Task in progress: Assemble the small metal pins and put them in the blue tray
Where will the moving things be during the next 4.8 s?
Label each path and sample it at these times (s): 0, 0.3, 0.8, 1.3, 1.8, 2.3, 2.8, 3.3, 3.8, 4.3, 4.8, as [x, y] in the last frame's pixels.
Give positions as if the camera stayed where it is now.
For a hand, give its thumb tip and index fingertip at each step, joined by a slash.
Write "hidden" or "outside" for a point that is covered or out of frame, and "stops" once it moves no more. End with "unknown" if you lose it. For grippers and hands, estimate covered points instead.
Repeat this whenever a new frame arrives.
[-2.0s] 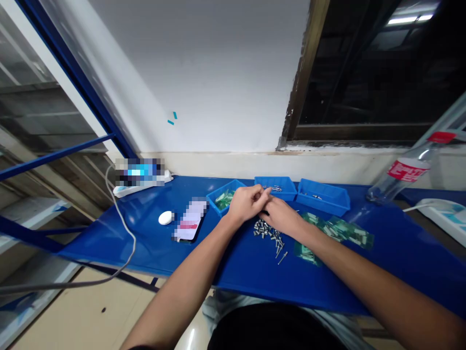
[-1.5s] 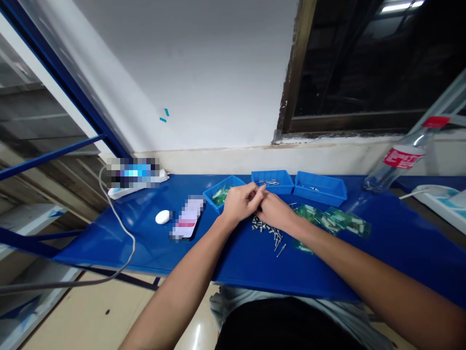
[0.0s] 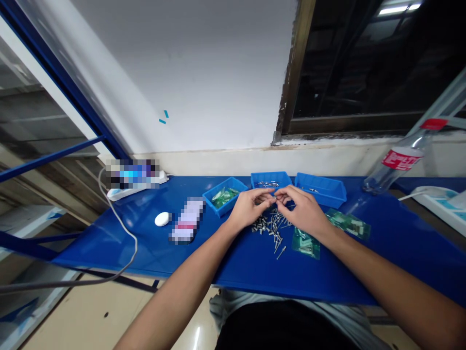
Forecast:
small metal pin: [275, 198] [278, 197] [272, 199] [274, 198] [273, 199] [281, 188] [299, 186] hidden hidden hidden hidden
left hand: [276, 202]/[277, 194] [277, 201]/[277, 201] [271, 205]/[275, 200] [275, 200]/[275, 206] [271, 205]/[273, 201] [273, 205]/[275, 200] [275, 215]/[276, 205] [269, 202]/[271, 202] [275, 197]/[276, 194] [274, 199]/[271, 189] [273, 203]/[280, 195]
right hand: [280, 202]/[275, 199] [280, 201]/[275, 198] [276, 201]/[275, 199] [278, 202]/[273, 199] [277, 201]/[275, 198] [288, 194]/[281, 190] [300, 188]/[301, 189] [295, 187]/[295, 187] [275, 205]/[276, 197] [278, 199]/[277, 192] [284, 190]/[280, 185]

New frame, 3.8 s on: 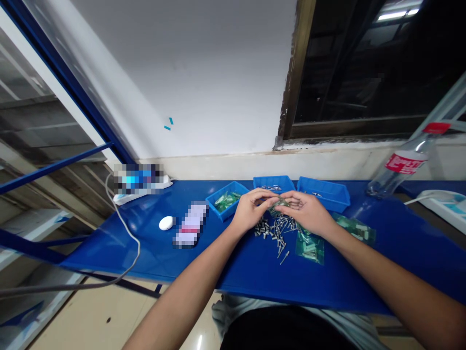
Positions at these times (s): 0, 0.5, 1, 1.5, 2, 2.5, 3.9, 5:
small green plastic bag of parts: [276, 205] [277, 199] [281, 203] [276, 194] [274, 196] [260, 186] [229, 199] [229, 199]
left hand: [277, 202]/[278, 198] [277, 203]/[274, 193] [276, 207]/[282, 200] [275, 199]/[274, 198] [282, 208]/[279, 196] [257, 191]/[261, 185] [273, 203]/[274, 207] [272, 206]/[278, 194]
right hand: [277, 209]/[278, 201] [280, 203]/[280, 196] [286, 194]/[282, 189] [282, 200]/[281, 197] [281, 199]/[279, 198] [284, 196]/[282, 199] [268, 225]/[266, 226] [279, 206]/[275, 201]

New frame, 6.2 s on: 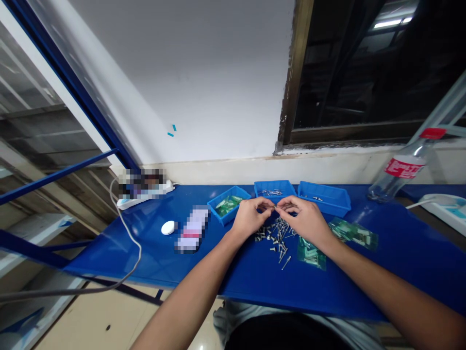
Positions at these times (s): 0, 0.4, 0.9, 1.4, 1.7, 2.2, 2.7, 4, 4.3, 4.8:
pile of small metal pins: [277, 233] [277, 233] [277, 233] [278, 246] [281, 236] [276, 234] [278, 233] [282, 231] stops
small metal pin: [275, 207] [286, 196] [297, 193] hidden hidden hidden hidden hidden hidden hidden
right hand: [279, 210]/[278, 208] [292, 200]/[286, 198] [298, 197]/[297, 197] [267, 262]/[254, 236] [260, 252]/[250, 239] [265, 234]/[260, 231] [268, 228]/[264, 231] [282, 209]/[278, 208] stops

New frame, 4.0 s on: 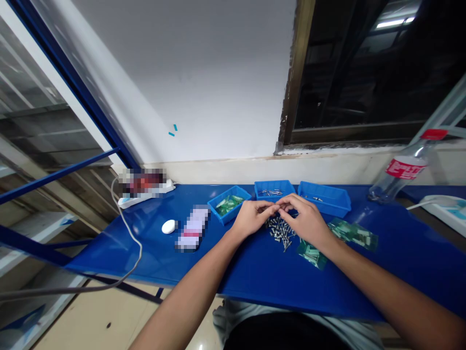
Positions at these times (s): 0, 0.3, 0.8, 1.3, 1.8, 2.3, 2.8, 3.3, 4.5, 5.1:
small metal pin: [278, 206] [274, 206] [275, 206] [278, 204] [276, 207] [285, 197] [300, 193] hidden hidden hidden
right hand: [282, 209]/[278, 207] [281, 209]/[276, 207] [279, 209]/[278, 208] [281, 208]/[276, 208] [278, 209]/[278, 208] [292, 202]/[286, 199] [301, 197]/[299, 197] [277, 225]/[271, 223] [284, 211]/[278, 210] [283, 211]/[279, 212]

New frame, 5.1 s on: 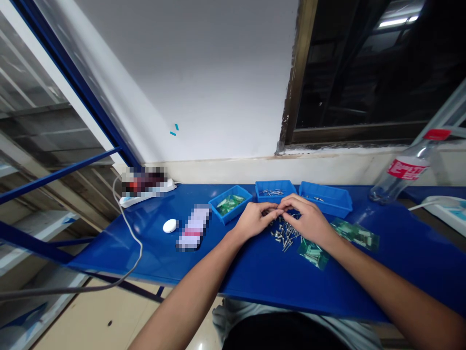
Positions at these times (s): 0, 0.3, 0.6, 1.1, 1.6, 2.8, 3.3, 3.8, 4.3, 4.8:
small metal pin: [280, 209] [277, 207] [277, 210] [280, 207] [276, 209] [278, 209] [278, 210] [305, 194] hidden hidden
left hand: [281, 213]/[284, 210] [276, 214]/[279, 210] [275, 215]/[277, 211] [280, 210]/[279, 214] [277, 215]/[277, 207] [279, 213]/[279, 211] [275, 214]/[278, 207] [287, 232]/[287, 220] [277, 221]/[281, 219] [276, 222]/[279, 217]
right hand: [284, 211]/[280, 212] [283, 211]/[279, 210] [282, 214]/[279, 210] [284, 212]/[279, 210] [281, 211]/[278, 211] [283, 212]/[279, 211] [282, 213]/[279, 209] [308, 196]/[307, 195] [293, 202]/[292, 202] [287, 208]/[285, 209]

